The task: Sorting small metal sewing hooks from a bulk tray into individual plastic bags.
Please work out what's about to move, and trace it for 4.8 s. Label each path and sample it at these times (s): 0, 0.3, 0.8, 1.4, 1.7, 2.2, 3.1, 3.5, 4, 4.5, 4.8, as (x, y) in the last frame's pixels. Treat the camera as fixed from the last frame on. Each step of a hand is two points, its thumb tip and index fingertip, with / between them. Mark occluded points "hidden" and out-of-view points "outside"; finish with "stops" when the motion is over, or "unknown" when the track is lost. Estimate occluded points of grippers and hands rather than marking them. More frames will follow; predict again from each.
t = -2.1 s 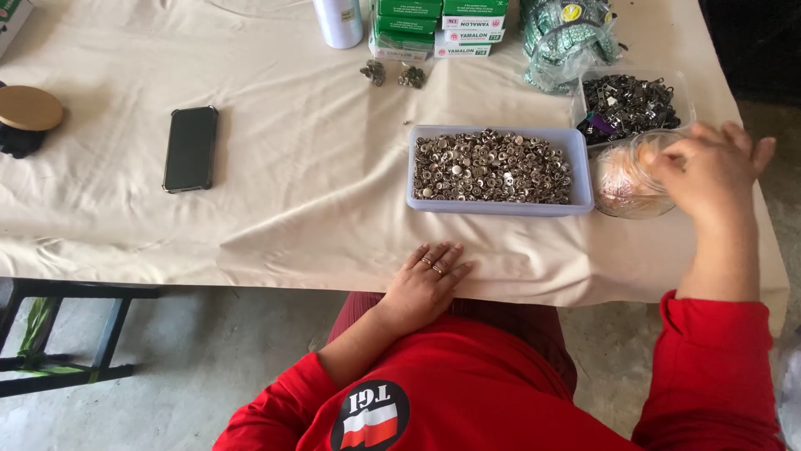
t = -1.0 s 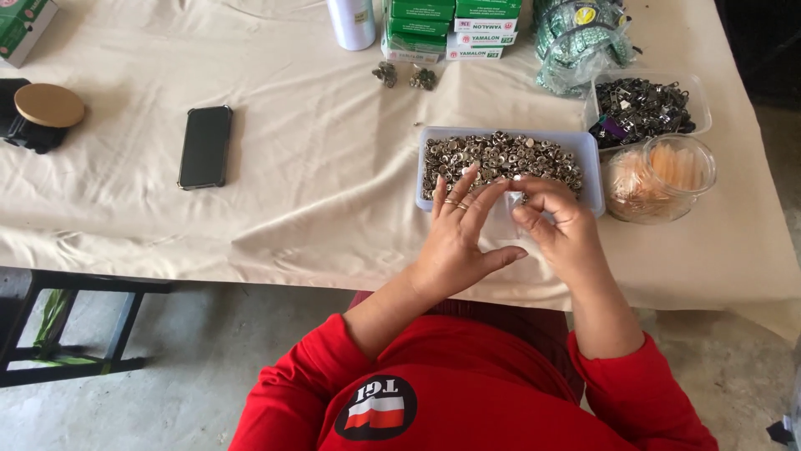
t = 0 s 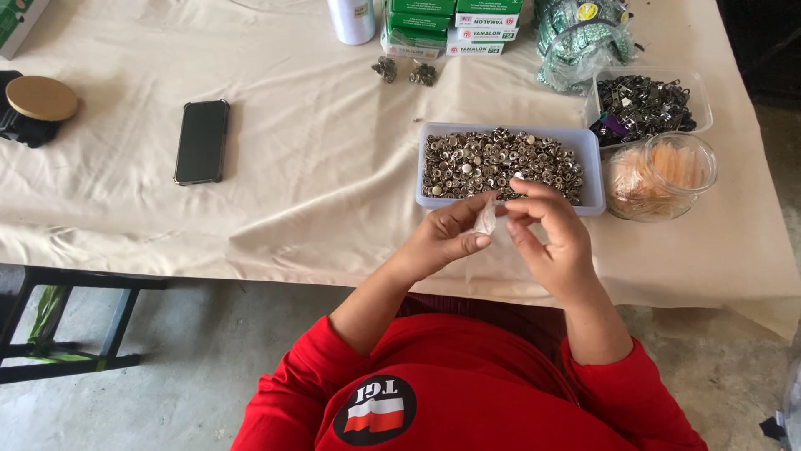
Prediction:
small clear plastic bag: (486, 219) (489, 227) (480, 235) (479, 299) (465, 312) (463, 327) (463, 299) (466, 325) (458, 284) (456, 139) (476, 133)
left hand: (493, 244)/(498, 197) (487, 246)/(503, 205) (478, 248)/(504, 216) (484, 279)/(509, 261) (485, 305)/(506, 297) (470, 323)/(497, 314) (465, 324)/(479, 292) (468, 352)/(482, 321) (471, 307)/(491, 264) (471, 148)/(460, 117) (488, 144)/(479, 115)
right hand: (510, 219)/(508, 205) (496, 227)/(500, 222) (499, 222)/(505, 221) (482, 279)/(481, 270) (486, 292)/(472, 287) (481, 318)/(462, 306) (516, 281)/(495, 256) (500, 324)/(499, 294) (530, 187)/(537, 149) (544, 184)/(539, 167) (555, 152)/(552, 138)

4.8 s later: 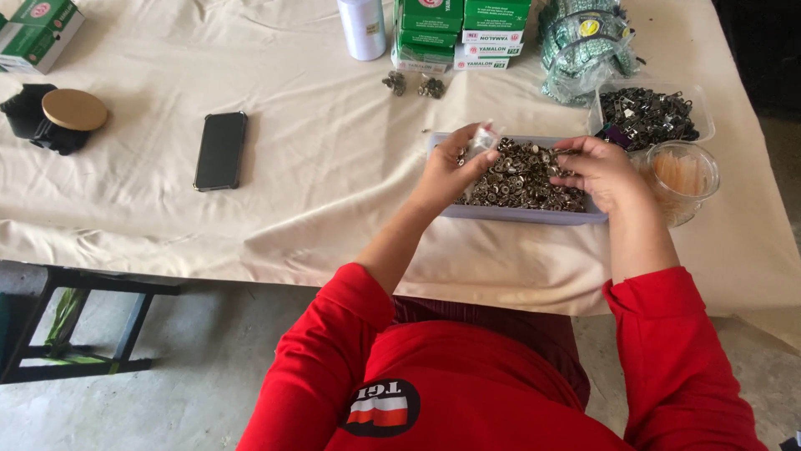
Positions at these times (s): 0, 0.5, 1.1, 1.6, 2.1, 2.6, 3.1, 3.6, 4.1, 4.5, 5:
small clear plastic bag: (482, 142) (496, 158) stops
handful of small metal hooks: (566, 165) (554, 162) (562, 165) (567, 159) (557, 161) (549, 162) (549, 157) (543, 159) (543, 147) (536, 157) (536, 145)
left hand: (493, 153)/(485, 125) (508, 176)/(496, 147) (516, 182)/(503, 144) (518, 175)/(507, 138) (513, 178)/(505, 143) stops
right hand: (560, 160)/(556, 147) (558, 157)/(554, 144) (558, 150)/(553, 145) (554, 142)/(552, 135) (536, 143)/(538, 138) (522, 143)/(522, 136) (530, 136)/(526, 130) (519, 141)/(520, 136) (537, 125)/(528, 128) (517, 136)/(520, 129) (526, 122)/(526, 122)

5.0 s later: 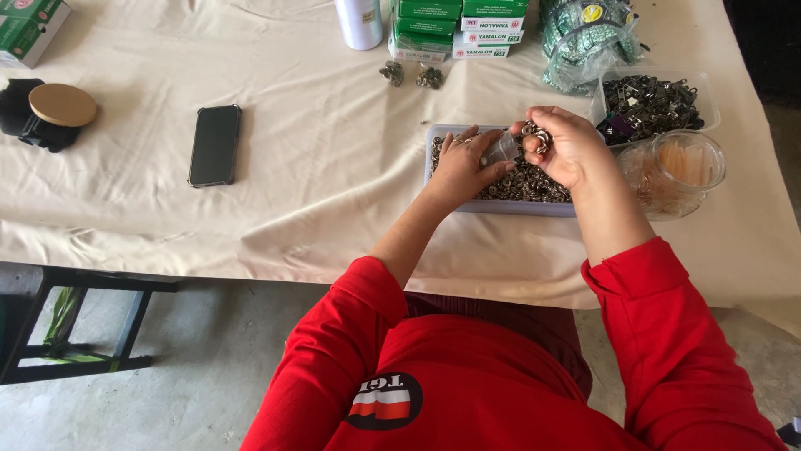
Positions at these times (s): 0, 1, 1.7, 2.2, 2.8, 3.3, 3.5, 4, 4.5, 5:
right hand: (528, 113)/(528, 113) (535, 124)/(533, 119) (534, 127)/(530, 116) (526, 126)/(524, 116) (549, 144)/(544, 129) (543, 134)/(534, 119) (531, 140)/(521, 127) (535, 136)/(528, 120) (534, 136)/(529, 126) (516, 139)/(513, 129)

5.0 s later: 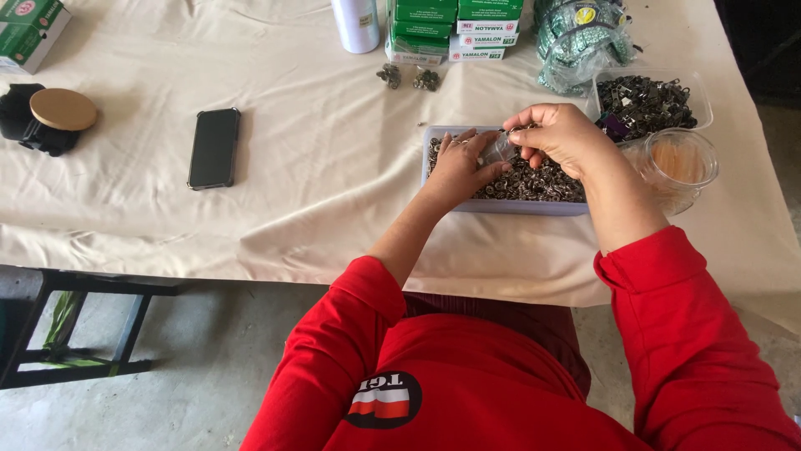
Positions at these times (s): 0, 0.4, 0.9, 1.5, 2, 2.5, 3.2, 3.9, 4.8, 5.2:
right hand: (511, 138)/(509, 128) (515, 136)/(512, 130) (513, 133)/(510, 129) (539, 131)/(536, 117) (517, 130)/(515, 121) (527, 123)/(522, 115) (535, 125)/(529, 110) (530, 125)/(523, 113) (531, 122)/(527, 110) (520, 132)/(512, 124)

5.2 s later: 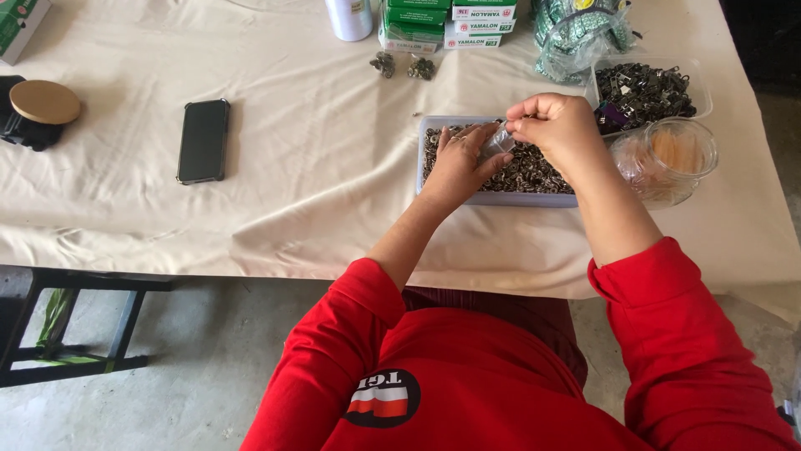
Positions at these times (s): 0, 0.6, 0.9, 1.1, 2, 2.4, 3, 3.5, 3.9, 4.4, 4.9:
handful of small metal hooks: hidden hidden hidden hidden hidden (526, 151) (547, 139) (546, 140) (541, 130) (514, 128) (514, 131)
right hand: (517, 123)/(509, 115) (523, 128)/(503, 117) (536, 117)/(525, 99) (536, 122)/(518, 98) (535, 140)/(524, 128) (520, 161)/(517, 140) (547, 133)/(544, 126) (545, 134)/(543, 124) (543, 122)/(541, 112) (513, 129)/(509, 116) (518, 132)/(514, 116)

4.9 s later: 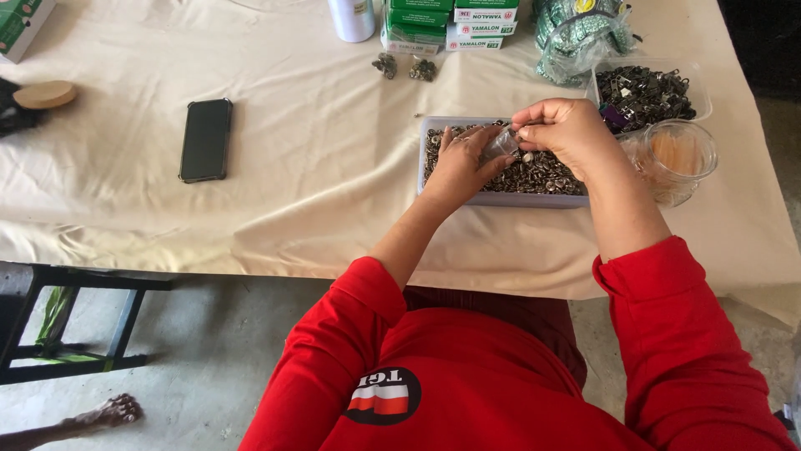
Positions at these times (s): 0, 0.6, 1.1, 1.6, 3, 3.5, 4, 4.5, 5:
handful of small metal hooks: (516, 132) (543, 117) (520, 127) (532, 125) (534, 123) (512, 124) (509, 124) (527, 127) (532, 124)
right hand: (519, 133)/(515, 117) (542, 109)/(539, 97) (525, 129)/(514, 115) (534, 124)/(526, 111) (541, 119)/(535, 101) (527, 129)/(510, 112) (528, 127)/(508, 113) (529, 133)/(511, 107) (531, 128)/(512, 100)

